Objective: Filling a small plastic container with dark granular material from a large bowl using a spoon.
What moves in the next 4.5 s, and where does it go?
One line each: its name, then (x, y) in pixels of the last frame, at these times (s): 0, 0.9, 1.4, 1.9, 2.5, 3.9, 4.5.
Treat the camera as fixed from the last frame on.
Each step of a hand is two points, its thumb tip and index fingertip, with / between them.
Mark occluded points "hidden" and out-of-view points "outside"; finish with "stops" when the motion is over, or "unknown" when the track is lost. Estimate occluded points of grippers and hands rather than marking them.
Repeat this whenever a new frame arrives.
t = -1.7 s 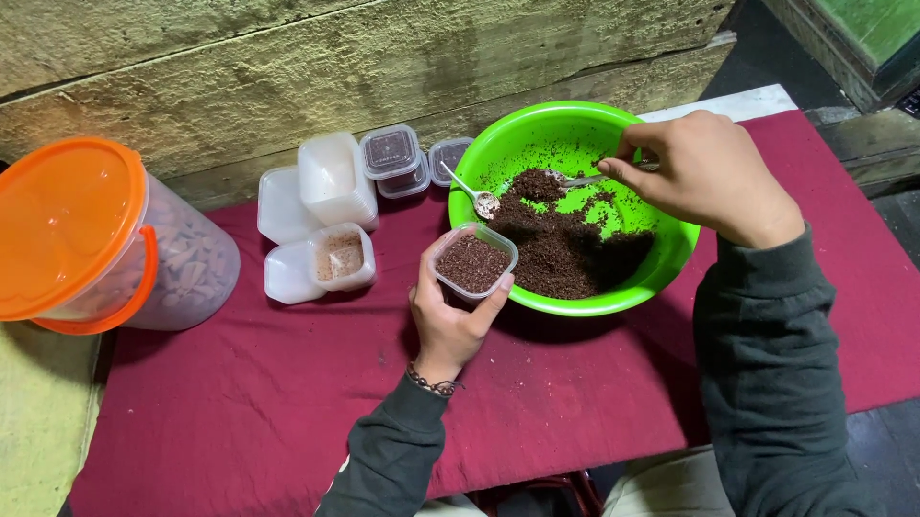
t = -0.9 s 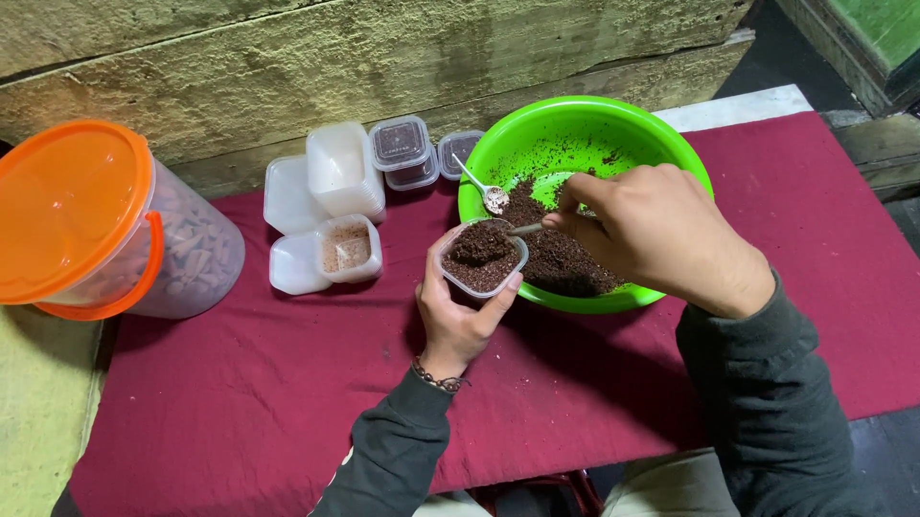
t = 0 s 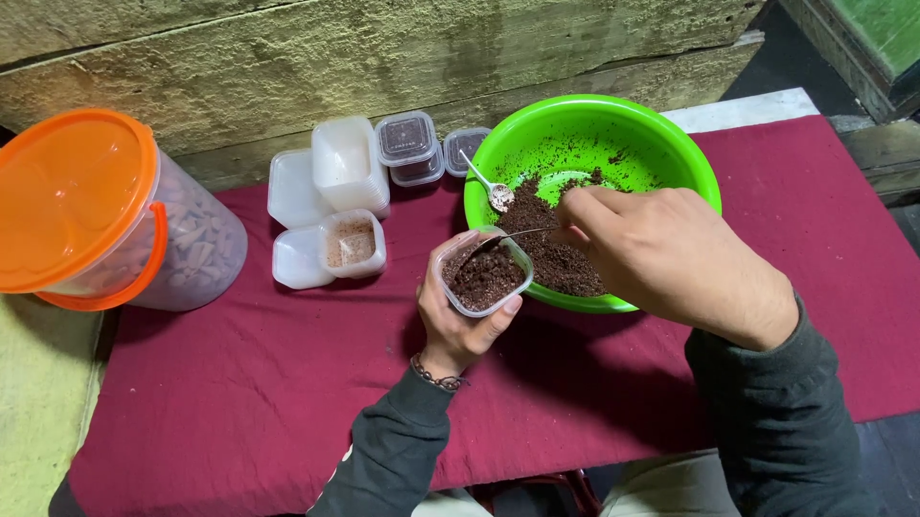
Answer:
small clear plastic container of dark granules: (484, 273) (506, 282) (504, 281) (503, 281) (498, 278) (504, 284) (490, 271)
large metal spoon: (535, 231) (571, 239) (561, 249) (553, 245) (553, 262) (562, 222) (549, 232)
left hand: (513, 298)/(471, 236) (538, 305)/(489, 245) (539, 305)/(490, 244) (538, 306)/(489, 243) (531, 300)/(485, 241) (536, 309)/(484, 248) (525, 293)/(473, 237)
right hand: (582, 239)/(590, 232) (607, 246)/(627, 239) (594, 258)/(610, 249) (579, 251)/(602, 249) (583, 265)/(600, 257) (608, 236)/(595, 219) (594, 239)/(585, 226)

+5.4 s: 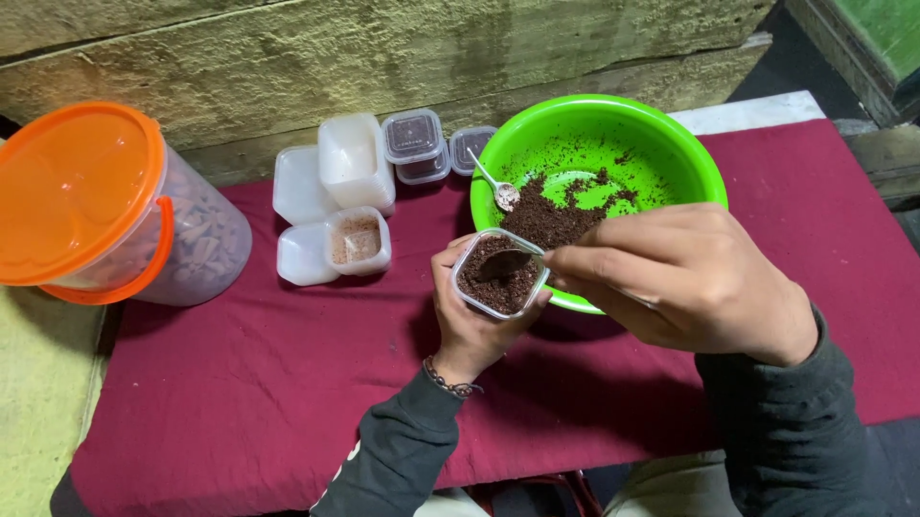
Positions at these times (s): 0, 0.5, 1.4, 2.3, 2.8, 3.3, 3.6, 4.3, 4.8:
small clear plastic container of dark granules: (499, 274) (490, 273) (480, 272) (480, 271) (482, 278) (486, 281) (491, 285) (495, 288) (500, 293)
large metal spoon: (542, 260) (544, 248) (535, 252) (553, 268) (556, 232) (538, 224) (539, 227) (557, 221) (545, 241)
left hand: (542, 299)/(477, 245) (540, 297)/(465, 248) (530, 293)/(454, 250) (531, 292)/(457, 251) (529, 295)/(458, 257) (532, 302)/(460, 263) (535, 307)/(462, 265) (543, 315)/(466, 267) (543, 322)/(473, 274)
right hand: (563, 282)/(556, 252) (568, 286)/(558, 262) (551, 288)/(547, 271) (565, 307)/(572, 295) (572, 203)/(573, 217) (548, 191)/(555, 204) (551, 198)/(560, 210) (573, 183)/(579, 197) (554, 212)/(561, 221)

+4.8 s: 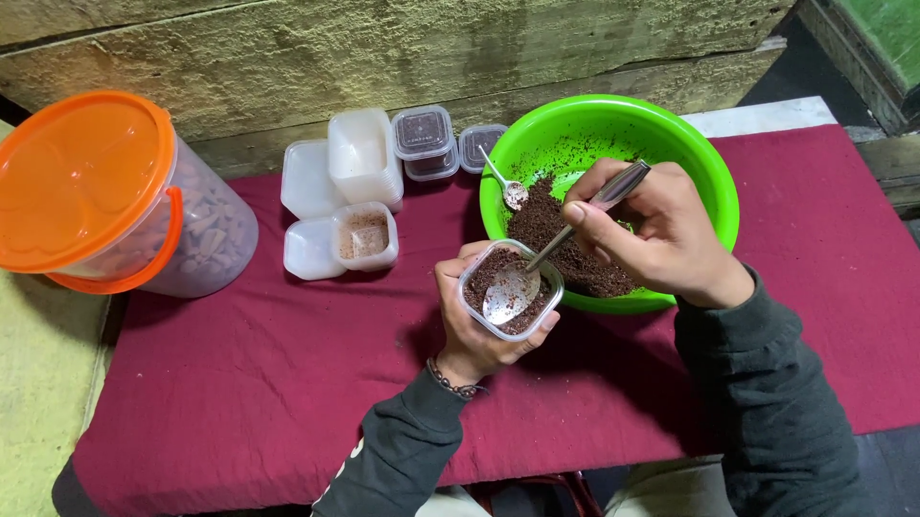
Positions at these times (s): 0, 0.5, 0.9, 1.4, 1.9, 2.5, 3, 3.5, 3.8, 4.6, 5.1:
large metal spoon: (558, 238) (549, 233) (570, 236) (559, 225) (562, 236) (548, 230) (558, 228) (565, 228) (600, 207) (561, 218) (574, 219)
left hand: (553, 320)/(484, 270) (554, 323)/(482, 270) (556, 322)/(482, 267) (558, 322)/(485, 267) (553, 311)/(482, 266) (577, 304)/(494, 264) (562, 301)/(475, 262) (542, 299)/(478, 259) (549, 310)/(486, 258) (462, 308)/(524, 232) (445, 284)/(527, 244)
right hand: (569, 209)/(575, 219) (563, 206)/(570, 211) (582, 201)/(586, 213) (574, 195)/(577, 203) (572, 205)/(578, 214) (564, 195)/(562, 210) (580, 194)/(575, 202) (585, 199)/(583, 205) (630, 171)/(627, 181) (573, 182)/(582, 195) (591, 185)/(596, 192)

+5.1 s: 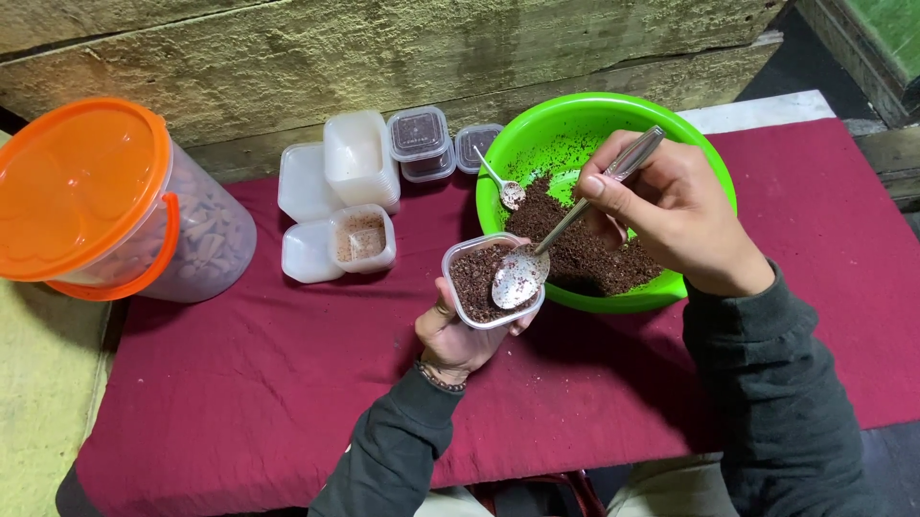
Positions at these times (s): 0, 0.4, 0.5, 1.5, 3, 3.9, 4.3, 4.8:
large metal spoon: (569, 218) (556, 228) (553, 228) (550, 227) (545, 219) (584, 217) (560, 250) (548, 263)
left hand: (441, 285)/(523, 243) (444, 282)/(525, 247) (441, 279)/(523, 245) (443, 280)/(521, 243) (449, 283)/(525, 260) (444, 280)/(511, 246) (436, 281)/(510, 238) (424, 277)/(507, 239)
right hand: (585, 184)/(591, 190) (571, 194)/(572, 202) (569, 196)/(569, 205) (561, 195)/(566, 203) (556, 186)/(563, 204) (613, 182)/(626, 193) (581, 236)/(603, 241) (562, 255)/(588, 259)

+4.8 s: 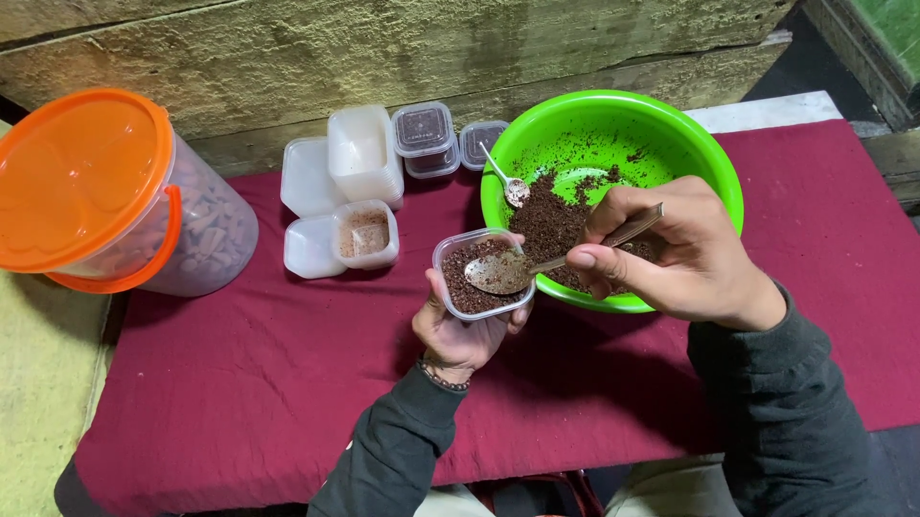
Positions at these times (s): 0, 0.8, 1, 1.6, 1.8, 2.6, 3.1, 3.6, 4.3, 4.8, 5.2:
small clear plastic container of dark granules: (483, 274) (490, 288) (494, 287) (491, 267) (493, 263) (497, 259) (497, 262) (500, 267) (501, 271) stops
large metal spoon: (556, 263) (552, 253) (548, 250) (563, 258) (561, 253) (547, 256) (550, 243) (561, 245) stops
left hand: (429, 276)/(513, 238) (436, 274)/(514, 250) (440, 275)/(513, 257) (459, 297)/(502, 225) (473, 300)/(495, 222) (484, 302)/(486, 218) (476, 301)/(493, 218) (473, 301)/(497, 219) (473, 303)/(507, 224) (472, 309)/(510, 229) (466, 303)/(513, 230)
right hand: (571, 255)/(597, 259) (574, 242)/(598, 249) (574, 243)/(590, 244) (586, 256)/(621, 255) (582, 256)/(609, 249) (562, 259)/(574, 256) (578, 238)/(579, 227) (588, 228)/(589, 230) (588, 243)/(587, 248) (590, 239)/(597, 248) (599, 237)/(600, 244)

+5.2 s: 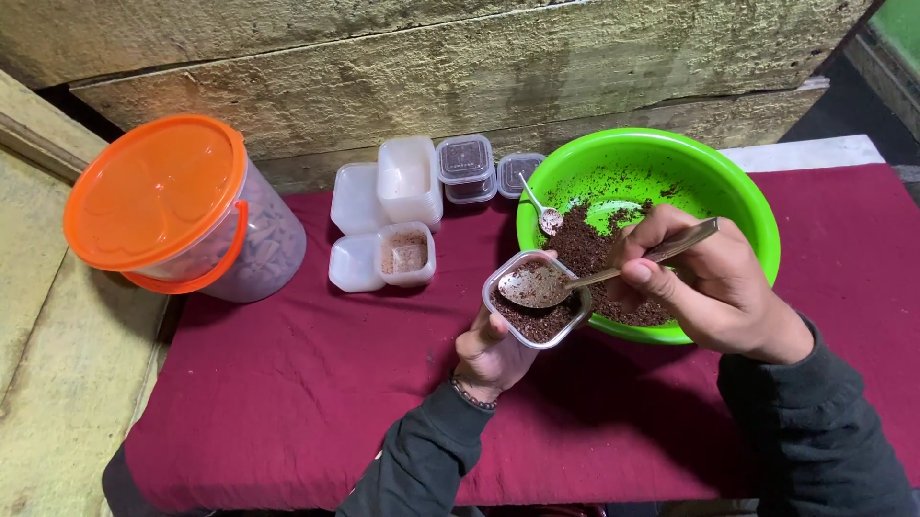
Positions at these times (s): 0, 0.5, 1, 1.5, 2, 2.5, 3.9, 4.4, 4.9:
left hand: (501, 321)/(547, 256) (501, 319)/(551, 256) (497, 318)/(545, 254) (504, 324)/(543, 254) (522, 333)/(530, 252) (563, 336)/(531, 270) (572, 330)/(514, 261) (574, 336)/(511, 267) (585, 332)/(507, 272)
right hand: (633, 265)/(633, 273) (619, 268)/(629, 272) (620, 270)/(626, 269) (618, 270)/(629, 270) (610, 275)/(621, 274) (619, 283)/(634, 273) (616, 285)/(625, 291) (603, 279)/(611, 292) (604, 282)/(613, 291)

